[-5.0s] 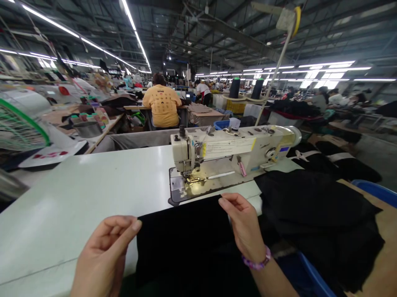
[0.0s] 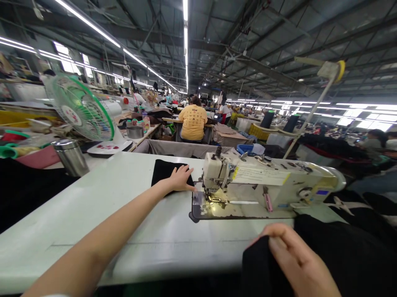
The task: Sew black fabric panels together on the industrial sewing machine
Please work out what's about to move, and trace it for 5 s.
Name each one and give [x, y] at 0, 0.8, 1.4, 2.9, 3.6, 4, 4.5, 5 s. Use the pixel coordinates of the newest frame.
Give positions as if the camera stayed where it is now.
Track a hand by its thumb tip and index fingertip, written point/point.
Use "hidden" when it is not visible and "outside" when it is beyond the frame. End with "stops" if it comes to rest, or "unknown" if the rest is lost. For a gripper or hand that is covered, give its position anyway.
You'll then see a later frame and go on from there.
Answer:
black fabric panel: hidden outside [233, 287] [209, 262] [202, 253] [202, 263] [203, 260] [206, 261]
left hand: [200, 191]/[195, 173] [247, 288]/[247, 227] [226, 234]/[227, 237] [176, 248]/[172, 257] [181, 217]/[182, 209] [179, 216]/[181, 221] [174, 216]/[172, 214] [175, 212]/[168, 215]

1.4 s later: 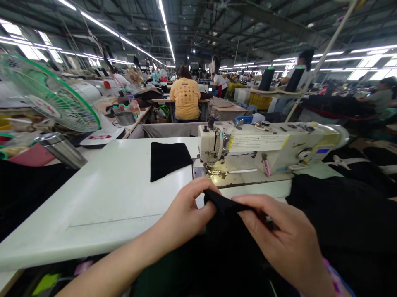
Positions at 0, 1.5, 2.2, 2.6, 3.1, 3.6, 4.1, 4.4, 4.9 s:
black fabric panel: [225, 243] [207, 225] [202, 218] [200, 227] [200, 225] [203, 225] [203, 221] [196, 219] [180, 220]
left hand: [219, 201]/[220, 203] [174, 218]/[173, 225] [179, 192]/[179, 185] [171, 191]/[175, 196] [165, 192]/[165, 191] [167, 188]/[162, 191] [171, 192]/[155, 194] [169, 185]/[149, 196] [197, 174]/[199, 173]
right hand: [240, 207]/[231, 204] [244, 209]/[240, 212] [229, 191]/[230, 190] [235, 195]/[239, 191] [237, 196]/[241, 189] [240, 192]/[243, 188] [240, 187]/[241, 186] [235, 190]/[240, 188] [217, 230]/[213, 232]

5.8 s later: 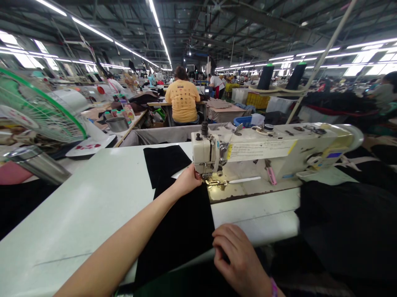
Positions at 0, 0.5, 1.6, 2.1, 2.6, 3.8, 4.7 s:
black fabric panel: [177, 227] [179, 205] [174, 172] [164, 182] [166, 175] [152, 159] [152, 159]
black fabric panel: hidden hidden hidden hidden hidden [382, 229] [284, 267]
left hand: [199, 179]/[201, 174] [205, 243]/[212, 244] [195, 181]/[201, 178] [184, 175]/[184, 179] [199, 179]/[196, 164] [179, 191]/[180, 180] [278, 223]/[257, 236]
right hand: [225, 249]/[214, 251] [221, 240]/[209, 236] [243, 210]/[238, 203] unknown

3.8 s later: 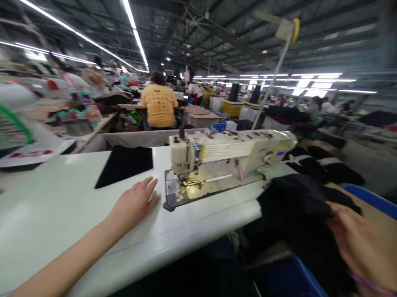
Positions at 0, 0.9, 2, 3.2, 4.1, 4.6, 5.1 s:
black fabric panel: [304, 202] [239, 234] [223, 258] [214, 244] [173, 276] [172, 248] [167, 255]
left hand: [157, 194]/[158, 184] [235, 203]/[223, 218] outside/[163, 249] [176, 292]/[181, 274] unknown
right hand: [329, 208]/[319, 210] [243, 216]/[235, 210] [218, 199]/[227, 215] [227, 182]/[228, 182] [232, 278]/[227, 289] [198, 210]/[198, 211] [202, 208]/[204, 200]

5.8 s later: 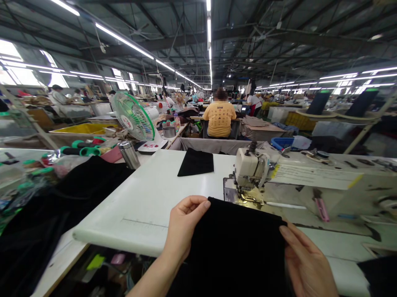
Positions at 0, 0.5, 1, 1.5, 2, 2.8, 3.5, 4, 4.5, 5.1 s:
black fabric panel: [239, 249] [250, 248] [254, 246] [226, 238] [226, 229] [231, 200] [223, 176] [226, 182] stops
black fabric panel: hidden hidden hidden hidden hidden hidden hidden outside [244, 278] [271, 262]
left hand: [211, 203]/[207, 204] [210, 203]/[196, 201] [211, 205]/[196, 202] [233, 189]/[232, 187] [236, 194]/[236, 193] [240, 239]/[248, 240] [237, 196]/[241, 197] outside/[242, 270] [222, 224]/[227, 223] [232, 228]/[229, 224]
right hand: [281, 227]/[281, 224] [283, 225]/[282, 222] [282, 221]/[285, 222] [251, 276]/[257, 280] [264, 267]/[252, 264] [254, 238]/[245, 235] outside/[212, 279] [250, 286]/outside [283, 251]/[289, 265] [314, 242]/[288, 210]

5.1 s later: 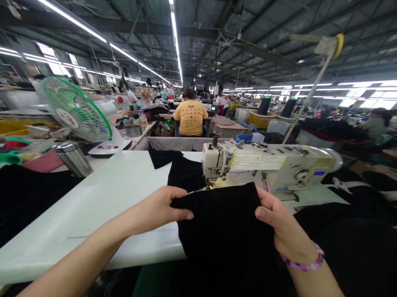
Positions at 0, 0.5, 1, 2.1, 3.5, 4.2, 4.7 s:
black fabric panel: [223, 235] [217, 238] [213, 241] [206, 234] [206, 233] [185, 241] [187, 233]

